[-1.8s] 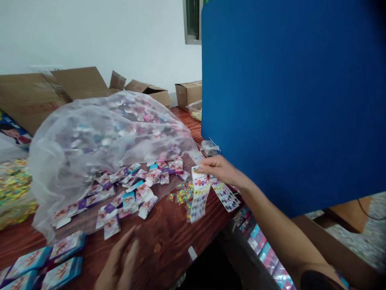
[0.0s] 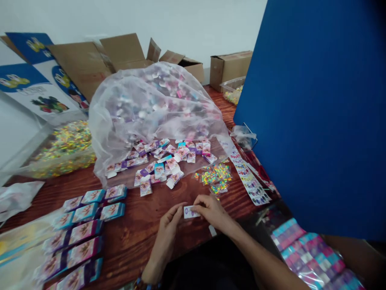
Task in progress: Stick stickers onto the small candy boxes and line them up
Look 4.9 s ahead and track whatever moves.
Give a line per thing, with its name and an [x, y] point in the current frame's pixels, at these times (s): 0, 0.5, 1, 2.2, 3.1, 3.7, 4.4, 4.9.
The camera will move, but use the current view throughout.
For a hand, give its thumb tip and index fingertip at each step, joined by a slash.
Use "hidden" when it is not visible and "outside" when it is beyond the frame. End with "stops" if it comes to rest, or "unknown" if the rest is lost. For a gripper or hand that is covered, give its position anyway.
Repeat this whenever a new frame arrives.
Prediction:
colorful sticker strip: [191, 212] [194, 211] [193, 209] [202, 191] [189, 201] [185, 207] hidden hidden
small clear candy packet: hidden [214, 197] [196, 209] [205, 192] [191, 200] [187, 206] hidden hidden
small purple candy box: [175, 179] [175, 179] [175, 179] [190, 187] [179, 204] [177, 211] [180, 208] [182, 208]
left hand: [185, 209]/[188, 206] [191, 209]/[189, 211] [193, 208]/[192, 210] [186, 193]/[189, 180] [179, 211]/[180, 198] [179, 215]/[182, 203] stops
right hand: [192, 208]/[194, 211] [220, 202]/[217, 200] [201, 213]/[198, 216] [206, 189]/[207, 192] [192, 196]/[193, 199] [190, 200]/[190, 204] [185, 205]/[183, 207] [185, 204]/[187, 204]

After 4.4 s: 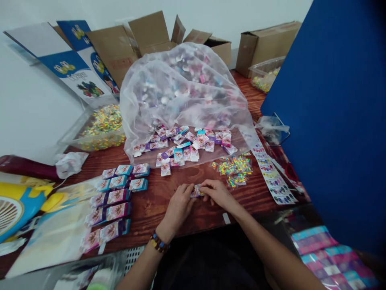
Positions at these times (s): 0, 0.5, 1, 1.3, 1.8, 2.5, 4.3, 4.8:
small purple candy box: [195, 192] [198, 192] [198, 194] [198, 195] [200, 205] [202, 210] [124, 185] [129, 183]
left hand: [194, 198]/[197, 185] [197, 198]/[200, 185] [197, 196]/[197, 188] [196, 198]/[192, 187] [198, 206]/[198, 195] [199, 209]/[195, 199] [134, 179]/[129, 183] unknown
right hand: [201, 189]/[199, 191] [202, 189]/[203, 189] [203, 190]/[197, 187] [203, 196]/[202, 186] [204, 195]/[199, 192] [204, 197]/[199, 199] [224, 191]/[219, 189] [270, 161]/[262, 150]

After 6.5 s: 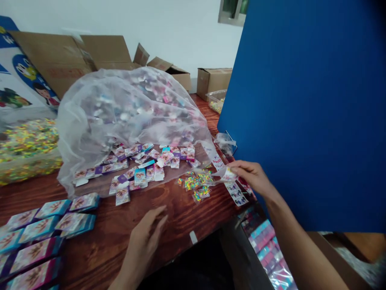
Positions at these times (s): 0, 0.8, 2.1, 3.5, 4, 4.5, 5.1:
colorful sticker strip: [226, 175] [165, 237] [160, 227] [168, 225] [171, 227] [172, 224] [173, 228]
small clear candy packet: hidden hidden hidden hidden [206, 190] [205, 195] [172, 224]
left hand: [167, 221]/[167, 209] [167, 213]/[172, 212] [152, 218]/[160, 217] [161, 225]/[165, 219] [169, 226]/[168, 226] [170, 224]/[169, 224] [168, 221]/[174, 221]
right hand: [231, 170]/[226, 170] [175, 210]/[172, 204] [165, 245]/[162, 244] [171, 221]/[171, 226] [208, 192]/[206, 188] [205, 194]/[205, 192] [172, 220]/[171, 224]

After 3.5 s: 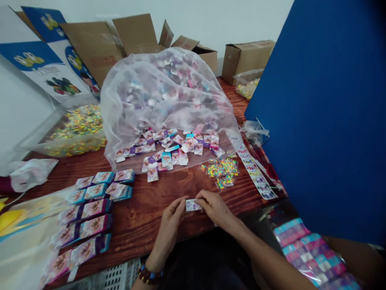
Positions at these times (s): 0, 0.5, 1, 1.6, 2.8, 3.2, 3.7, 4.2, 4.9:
colorful sticker strip: [193, 205] [196, 206] [196, 204] [198, 208] [181, 182] [184, 192] [184, 195] hidden hidden
small clear candy packet: hidden [230, 178] [229, 182] [197, 204] [185, 182] [185, 191] [184, 194] hidden hidden
small purple candy box: [153, 173] [153, 173] [153, 173] [153, 173] [168, 190] [177, 199] [176, 201] [179, 199] [184, 203]
left hand: [187, 203]/[190, 198] [194, 205]/[193, 206] [195, 204]/[194, 204] [194, 201]/[199, 202] [168, 197]/[166, 182] [177, 204]/[178, 188] [177, 205]/[178, 188] [178, 205]/[179, 190] [183, 206]/[181, 193]
right hand: [196, 201]/[196, 206] [232, 180]/[230, 176] [228, 182]/[228, 180] [197, 200]/[196, 204] [186, 178]/[185, 181] [185, 185]/[187, 188] [185, 190]/[181, 191] [182, 192]/[178, 196] [184, 197]/[179, 197]

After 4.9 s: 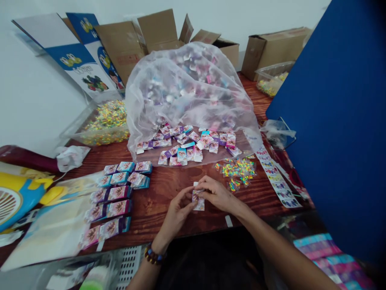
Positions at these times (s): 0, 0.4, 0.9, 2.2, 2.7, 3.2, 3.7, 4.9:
small purple candy box: [198, 199] [199, 200] [204, 204] [205, 211] [205, 208] [206, 207] [204, 210] [202, 209]
left hand: [197, 202]/[196, 189] [199, 203]/[196, 193] [202, 206]/[199, 195] [203, 210]/[199, 200] [203, 208]/[203, 195] [205, 206]/[204, 193] [203, 209]/[203, 195] [200, 203]/[203, 193]
right hand: [199, 193]/[194, 192] [202, 196]/[198, 189] [206, 196]/[202, 188] [208, 199]/[202, 202] [208, 199]/[201, 196] [210, 198]/[203, 196] [209, 197]/[203, 200] [209, 199]/[203, 200]

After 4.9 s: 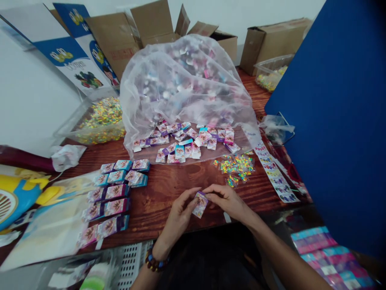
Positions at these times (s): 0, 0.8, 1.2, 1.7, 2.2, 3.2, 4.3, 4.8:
left hand: [198, 200]/[201, 189] [200, 203]/[203, 192] [199, 201]/[201, 189] [198, 202]/[200, 191] [199, 202]/[198, 191] [200, 207]/[197, 198] [200, 206]/[201, 193] [199, 205]/[200, 194]

